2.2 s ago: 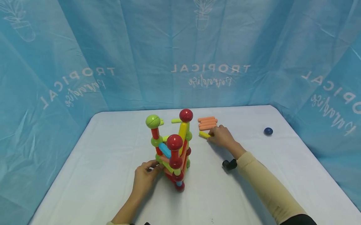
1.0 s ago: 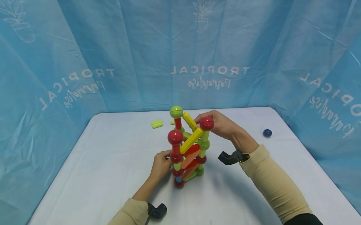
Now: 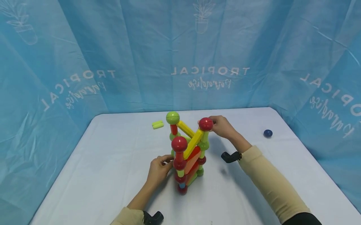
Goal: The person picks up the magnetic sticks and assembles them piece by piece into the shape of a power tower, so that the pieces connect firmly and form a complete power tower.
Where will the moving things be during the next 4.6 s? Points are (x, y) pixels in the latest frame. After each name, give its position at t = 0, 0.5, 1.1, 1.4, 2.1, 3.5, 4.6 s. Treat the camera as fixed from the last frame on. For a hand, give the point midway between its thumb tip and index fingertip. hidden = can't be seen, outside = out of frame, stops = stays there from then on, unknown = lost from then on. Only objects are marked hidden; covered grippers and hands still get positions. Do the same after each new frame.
long orange magnetic stick: hidden (206, 130) (211, 132) (224, 134) (236, 174) (242, 160) (232, 155)
left hand: (171, 158) (166, 179) (178, 193) (184, 183) (187, 175) (204, 183) (200, 182)
right hand: (199, 125) (205, 131) (210, 135) (222, 137) (230, 170) (234, 157) (228, 155)

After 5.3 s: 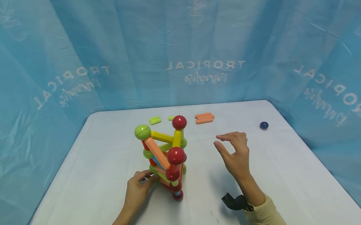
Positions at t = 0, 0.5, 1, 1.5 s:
short lime magnetic stick: (171, 118) (171, 118) (172, 120) (183, 106)
left hand: (154, 173) (159, 167) (162, 174) (163, 173)
right hand: (211, 138) (177, 116) (169, 121) (181, 108)

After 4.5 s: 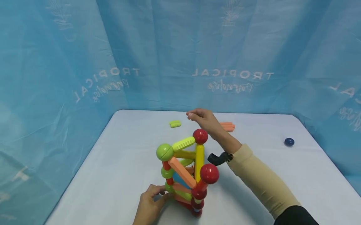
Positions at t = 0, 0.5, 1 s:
left hand: (169, 189) (176, 205) (183, 208)
right hand: (184, 116) (172, 125) (176, 127)

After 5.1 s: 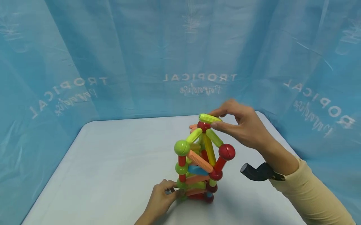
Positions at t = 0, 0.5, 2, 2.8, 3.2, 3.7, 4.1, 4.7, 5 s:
short lime magnetic stick: (210, 119) (207, 147) (214, 151) (180, 145) stops
left hand: (180, 188) (182, 186) (190, 192) (185, 160) (183, 154) (184, 154) (174, 150) (153, 147) (157, 161)
right hand: (207, 122) (203, 148) (210, 151) (226, 146) (234, 147) (232, 148) (221, 148) (199, 144) (200, 127)

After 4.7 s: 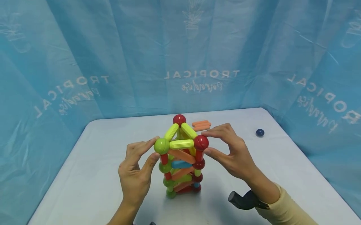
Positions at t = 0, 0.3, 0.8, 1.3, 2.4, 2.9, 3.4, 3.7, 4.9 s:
long orange magnetic stick: (201, 128) (201, 128) (201, 128) (199, 127) (199, 93) (181, 103) stops
long orange magnetic stick: (202, 125) (202, 125) (202, 125) (202, 125) (202, 125) (202, 125) (202, 125) (198, 125) (206, 103)
left hand: (154, 145) (160, 158) (164, 179) (165, 177) (169, 175) stops
right hand: (200, 141) (202, 125) (197, 126) (199, 129) (196, 97) (179, 105) (194, 115) (198, 122) (202, 107)

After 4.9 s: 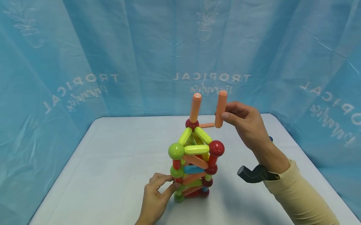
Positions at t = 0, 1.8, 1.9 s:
long orange magnetic stick: (221, 109) (219, 123) (219, 123)
long orange magnetic stick: (207, 126) (213, 111) (213, 111)
left hand: (176, 180) (185, 191) (185, 191)

